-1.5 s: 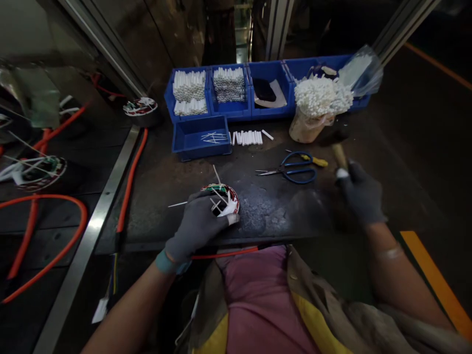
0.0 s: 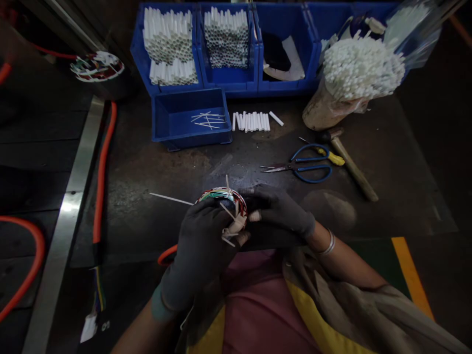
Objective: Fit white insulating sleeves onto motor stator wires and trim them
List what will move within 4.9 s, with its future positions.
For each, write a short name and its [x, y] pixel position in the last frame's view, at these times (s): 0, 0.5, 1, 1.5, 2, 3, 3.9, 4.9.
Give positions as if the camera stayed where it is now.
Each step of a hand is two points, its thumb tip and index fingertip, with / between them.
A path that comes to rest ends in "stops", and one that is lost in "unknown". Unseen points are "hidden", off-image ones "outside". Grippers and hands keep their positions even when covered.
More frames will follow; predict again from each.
blue-handled scissors: [299, 165] [299, 165] [299, 165] [299, 165] [295, 165] [297, 161] [274, 211] [266, 220]
left hand: [243, 226]/[241, 222] [242, 228]/[238, 221] [243, 228]/[239, 219] [242, 228]/[238, 218] [243, 226]/[234, 223] [247, 224]/[238, 221] [223, 218]/[226, 212] [207, 226]/[203, 214]
right hand: [246, 219]/[237, 197] [251, 219]/[237, 204] [242, 207]/[242, 199] [257, 196]/[256, 196] [308, 169]/[298, 158] [246, 199]/[247, 195] [278, 222]/[286, 211] [274, 230]/[283, 221]

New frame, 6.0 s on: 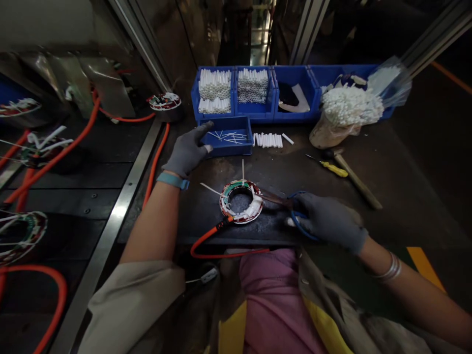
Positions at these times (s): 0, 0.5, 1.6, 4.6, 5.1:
blue-handled scissors: [289, 205] [276, 185] [264, 198] hidden [295, 178]
motor stator with orange cable: [241, 202] [241, 202] [242, 201] [236, 198] [226, 191]
left hand: [215, 150]/[215, 127] [225, 171]/[226, 171] [213, 191]/[213, 185] [244, 225]/[227, 220] [232, 209]/[224, 203]
right hand: [287, 216]/[295, 209] [275, 194]/[281, 186] [271, 202]/[275, 196] unknown

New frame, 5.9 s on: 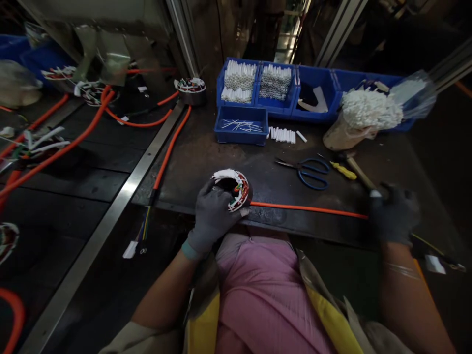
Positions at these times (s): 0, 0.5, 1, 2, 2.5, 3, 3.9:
wooden-handled hammer: [364, 177] [366, 175] [361, 174] [361, 174] [361, 174] [238, 158] [242, 153]
motor stator with orange cable: [230, 192] [228, 191] [228, 186] [231, 183] [201, 171] [202, 169] [203, 162]
left hand: [248, 206]/[234, 203] [239, 210]/[229, 205] [238, 205]/[226, 193] [249, 194]/[238, 187] [192, 153]/[207, 157] [195, 163]/[205, 156] [206, 173]/[210, 164]
right hand: [371, 191]/[380, 185] [369, 185]/[371, 179] [275, 193]/[268, 179] unknown

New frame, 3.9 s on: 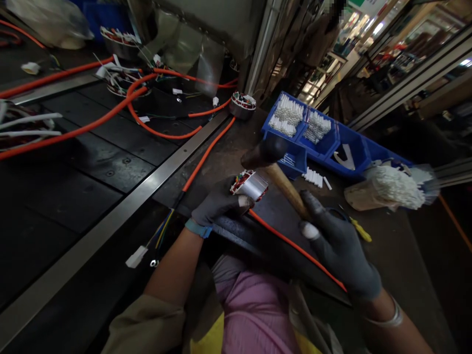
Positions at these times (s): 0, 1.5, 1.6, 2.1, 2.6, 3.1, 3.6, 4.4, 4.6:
wooden-handled hammer: [288, 189] hidden [314, 243] [316, 231] [308, 241] [301, 252] [326, 255] [366, 235] [371, 232]
motor stator with orange cable: [249, 187] [261, 207] [262, 206] [260, 206] [261, 206] [261, 205] [262, 205] [264, 216] [264, 215]
left hand: [252, 201]/[252, 189] [274, 230]/[268, 211] [274, 230]/[267, 212] [271, 229]/[267, 212] [273, 227]/[267, 211] [272, 226]/[267, 212] [272, 225]/[267, 210] [281, 243]/[274, 224] [283, 242]/[275, 220]

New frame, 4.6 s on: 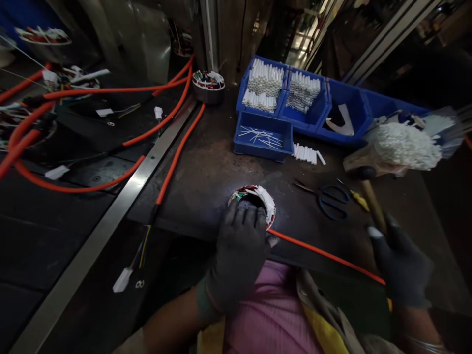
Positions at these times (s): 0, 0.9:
wooden-handled hammer: [373, 205] [404, 220]
motor stator with orange cable: [251, 209] [209, 111]
left hand: [274, 234]/[263, 213] [207, 126]/[207, 106]

